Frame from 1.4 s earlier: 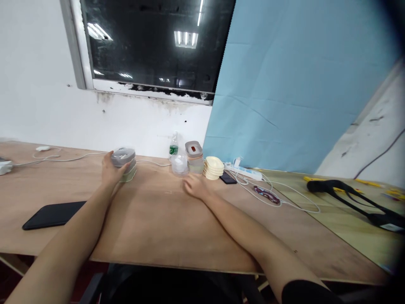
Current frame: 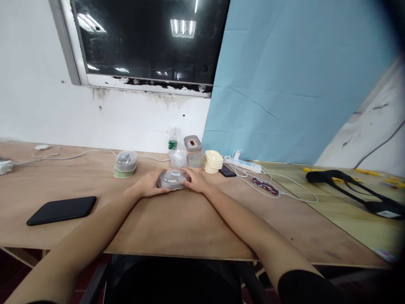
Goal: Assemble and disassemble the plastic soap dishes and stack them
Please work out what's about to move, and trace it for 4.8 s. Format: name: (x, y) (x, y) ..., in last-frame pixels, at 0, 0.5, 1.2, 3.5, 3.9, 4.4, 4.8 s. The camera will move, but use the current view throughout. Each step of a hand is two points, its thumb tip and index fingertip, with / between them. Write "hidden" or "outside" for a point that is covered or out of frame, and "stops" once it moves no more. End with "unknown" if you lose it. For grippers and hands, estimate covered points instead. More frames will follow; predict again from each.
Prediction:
gray soap dish shell: (172, 182) (172, 187) (172, 187) (166, 162) (168, 165) (170, 165) (173, 168)
clear soap dish lid: (172, 177) (173, 174) (164, 154) (179, 155) stops
cream soap dish tray: hidden hidden hidden (265, 135) (246, 138) (219, 151) (212, 156)
left hand: (167, 191)/(166, 170) (166, 181)/(166, 169) (163, 169)/(163, 164) (161, 166)/(163, 171) (163, 169)/(165, 170) (165, 170)/(166, 171) (167, 173)/(167, 172)
right hand: (181, 182)/(180, 169) (181, 174)/(183, 163) (167, 161)/(162, 159) (281, 144)/(275, 141) (253, 142)/(256, 141) (218, 158)/(219, 152) (215, 163)/(215, 157)

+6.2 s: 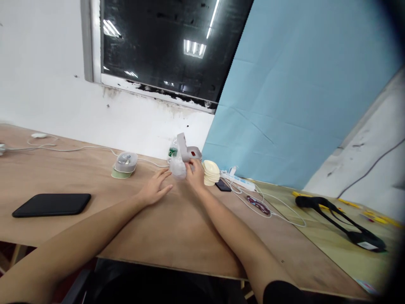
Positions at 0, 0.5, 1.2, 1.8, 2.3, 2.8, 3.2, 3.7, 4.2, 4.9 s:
gray soap dish shell: (183, 148) (193, 150) stops
gray soap dish shell: (126, 164) (126, 164) (127, 161) (128, 162) (151, 170) (156, 169) (170, 189) (168, 195) stops
green soap dish shell: (121, 174) (121, 174) (127, 173) (132, 172) (154, 180) (153, 178) stops
clear soap dish lid: (127, 159) (127, 159) (128, 157) (129, 157) (152, 165) (158, 164) (172, 183) (173, 181) (168, 182) (177, 165)
left hand: (171, 186)/(173, 172) (158, 173)/(158, 165) (133, 169)/(123, 155) (133, 170)/(123, 154) (151, 178)/(147, 162) (156, 179)/(153, 161) (168, 199)/(171, 175) (164, 181)/(163, 184) (158, 170)/(161, 176) (168, 200)/(170, 185)
right hand: (187, 163)/(186, 160) (196, 155)/(192, 154) (181, 189)/(181, 190) (182, 191)/(181, 192) (182, 191)/(181, 192) (183, 189)/(182, 179) (180, 197)/(179, 178) (190, 181)/(188, 171) (180, 189)/(179, 186) (183, 171)/(185, 166)

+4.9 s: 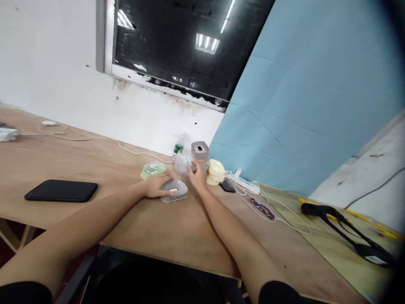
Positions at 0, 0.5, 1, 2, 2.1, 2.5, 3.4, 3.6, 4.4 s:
gray soap dish shell: (174, 190) (173, 184) (177, 176) (169, 162) (169, 163) (172, 167) (177, 172) (176, 167) (176, 158)
cream soap dish tray: hidden hidden hidden (243, 143) (243, 146) (219, 164) stops
left hand: (172, 195)/(174, 181) (172, 191)/(173, 177) (170, 175)/(173, 174) (162, 162)/(164, 165) (162, 163)/(164, 166) (166, 168)/(167, 169) (171, 179)/(173, 173) (170, 175)/(173, 169) (177, 185)/(177, 161)
right hand: (188, 168)/(190, 163) (186, 176)/(183, 174) (185, 178)/(187, 179) (239, 155)/(246, 153) (239, 156)/(244, 155) (218, 170)/(221, 166) (211, 174)/(214, 168) (189, 183)/(189, 176) (179, 179)/(180, 167)

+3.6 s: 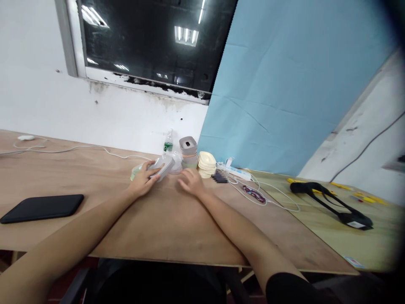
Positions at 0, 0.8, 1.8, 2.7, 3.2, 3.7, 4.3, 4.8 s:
gray soap dish shell: (164, 166) (162, 158) (185, 144) stops
green soap dish shell: (137, 172) (137, 172) (148, 173) (161, 179) (165, 186) stops
clear soap dish lid: (138, 169) (138, 169) (148, 169) (161, 174) (170, 173) (170, 192) (173, 159) (172, 158)
left hand: (158, 176)/(162, 169) (166, 185)/(163, 161) (151, 181)/(144, 166) (160, 187)/(159, 167) (163, 192)/(160, 163) (162, 190)/(160, 165) (163, 194)/(164, 177) (163, 194)/(164, 176)
right hand: (180, 180)/(179, 173) (168, 179)/(167, 167) (186, 148)/(182, 145) (175, 186)/(174, 174) (182, 174)/(178, 172) (179, 180)/(175, 171) (182, 161)/(180, 158) (177, 149)/(178, 148)

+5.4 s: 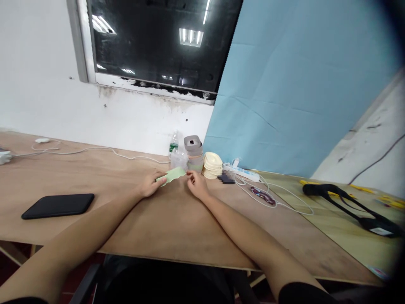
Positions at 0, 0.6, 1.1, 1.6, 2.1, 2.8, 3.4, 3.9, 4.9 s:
cream soap dish tray: hidden hidden (188, 158) (207, 155) (226, 153) (232, 147) (213, 152) stops
left hand: (166, 179)/(169, 176) (163, 175)/(164, 183) unknown
right hand: (189, 178)/(186, 173) (184, 177)/(185, 179) (200, 168)/(200, 170) unknown

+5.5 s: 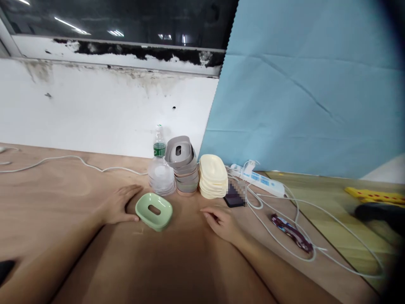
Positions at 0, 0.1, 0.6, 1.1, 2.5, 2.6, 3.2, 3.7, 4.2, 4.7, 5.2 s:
green soap dish shell: (154, 211) (154, 211) (154, 211) (154, 211) (154, 211) (153, 212) (129, 194) (126, 195) (126, 195) (129, 195) (138, 197)
cream soap dish tray: (213, 168) (213, 168) (213, 168) (213, 168) (213, 168) (213, 168) (212, 170) (224, 168) (154, 228) (152, 230) (151, 225)
left hand: (138, 221)/(142, 188) (138, 222)/(142, 189) (138, 218)/(144, 192) (139, 214)/(143, 191) (139, 221)/(143, 197) (141, 222)/(148, 204) (127, 203)/(119, 186) (130, 204)/(118, 184) (131, 219)/(141, 205) (130, 202)/(129, 191) (135, 210)/(129, 189)
right hand: (207, 216)/(200, 215) (206, 216)/(200, 215) (201, 209)/(197, 208) (204, 209)/(202, 208) (216, 205)/(213, 202) (218, 204)/(216, 199) (209, 182)/(215, 174) (216, 194)/(221, 187) (167, 250)/(166, 240) (165, 253)/(164, 225) (177, 232)/(166, 219)

